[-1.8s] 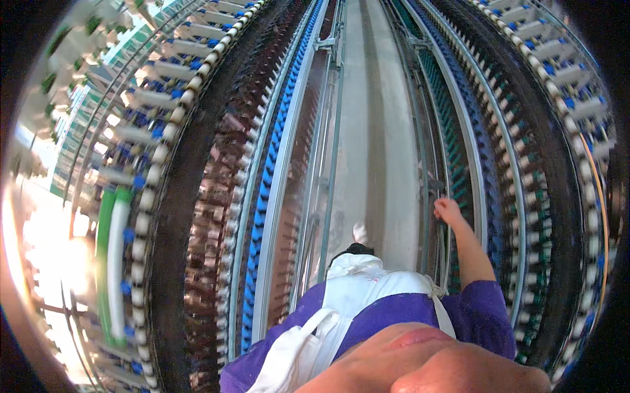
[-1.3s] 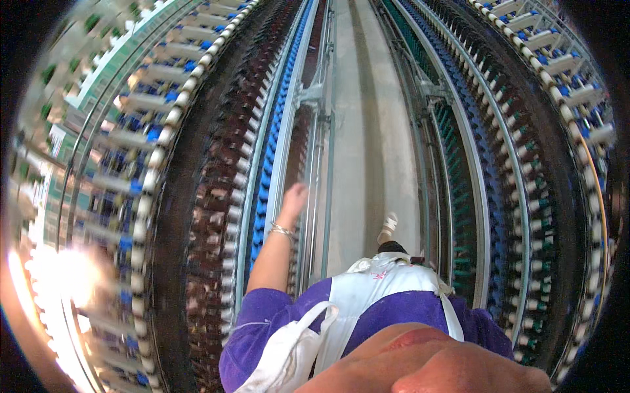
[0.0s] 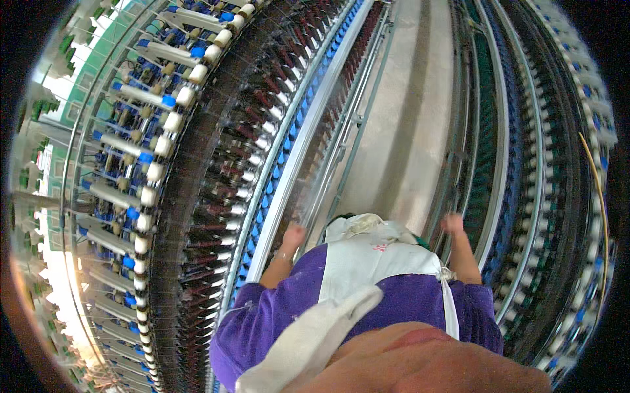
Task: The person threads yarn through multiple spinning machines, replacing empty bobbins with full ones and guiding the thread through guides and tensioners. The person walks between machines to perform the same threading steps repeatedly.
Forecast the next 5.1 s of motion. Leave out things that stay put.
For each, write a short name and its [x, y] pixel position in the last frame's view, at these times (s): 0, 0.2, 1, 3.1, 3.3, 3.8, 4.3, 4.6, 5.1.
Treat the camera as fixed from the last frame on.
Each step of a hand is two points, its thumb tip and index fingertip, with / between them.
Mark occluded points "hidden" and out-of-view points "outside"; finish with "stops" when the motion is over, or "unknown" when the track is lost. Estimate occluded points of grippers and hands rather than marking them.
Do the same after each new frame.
thin bamboo stick: [601, 204] [601, 204] [601, 204] hidden outside outside outside outside hidden
left hand: [305, 227]/[303, 230] [302, 185]/[302, 190] [266, 18]/[263, 15] outside outside outside outside outside outside
right hand: [443, 220]/[444, 226] [422, 92]/[420, 97] [387, 23]/[387, 27] outside outside outside outside outside outside

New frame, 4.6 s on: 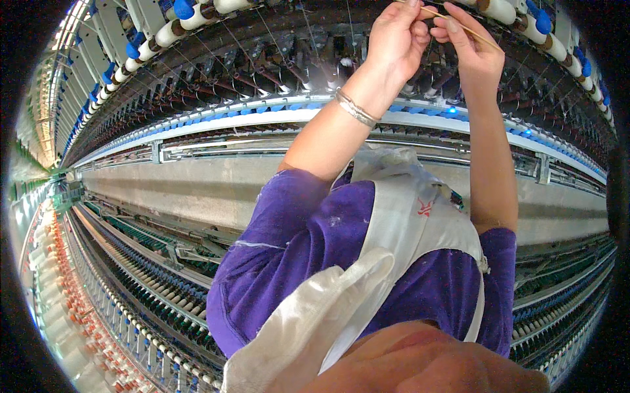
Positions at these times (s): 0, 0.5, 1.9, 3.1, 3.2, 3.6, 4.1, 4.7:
left hand: [417, 0]/[431, 3] [491, 118]/[492, 131] [476, 105]/[470, 100] unknown
right hand: [458, 21]/[446, 14] [604, 236]/[598, 250] [490, 224]/[494, 226] [519, 99]/[512, 100] [503, 68]/[499, 74] [481, 26]/[480, 33] [480, 22]/[482, 33] [473, 16]/[474, 28]

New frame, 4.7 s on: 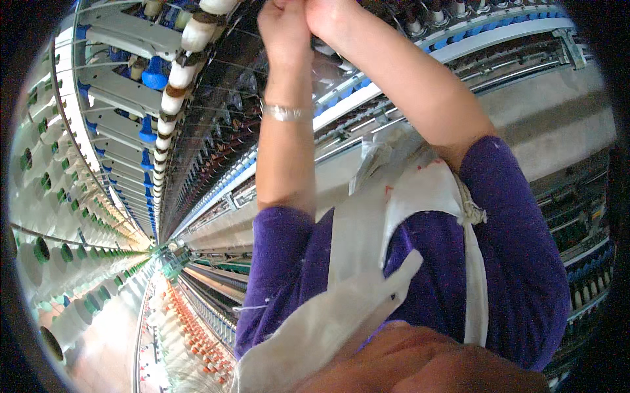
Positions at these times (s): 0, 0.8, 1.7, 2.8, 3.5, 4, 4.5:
white fiber tuft: hidden hidden hidden [415, 63] [491, 118] hidden hidden
left hand: outside [299, 8]/outside [352, 28]/[356, 34] [432, 73]/[420, 66] [512, 104]/[504, 104] unknown
right hand: outside outside outside [553, 75]/[536, 73] [589, 172]/[588, 170] [592, 165]/[589, 158] [593, 158]/[589, 148]

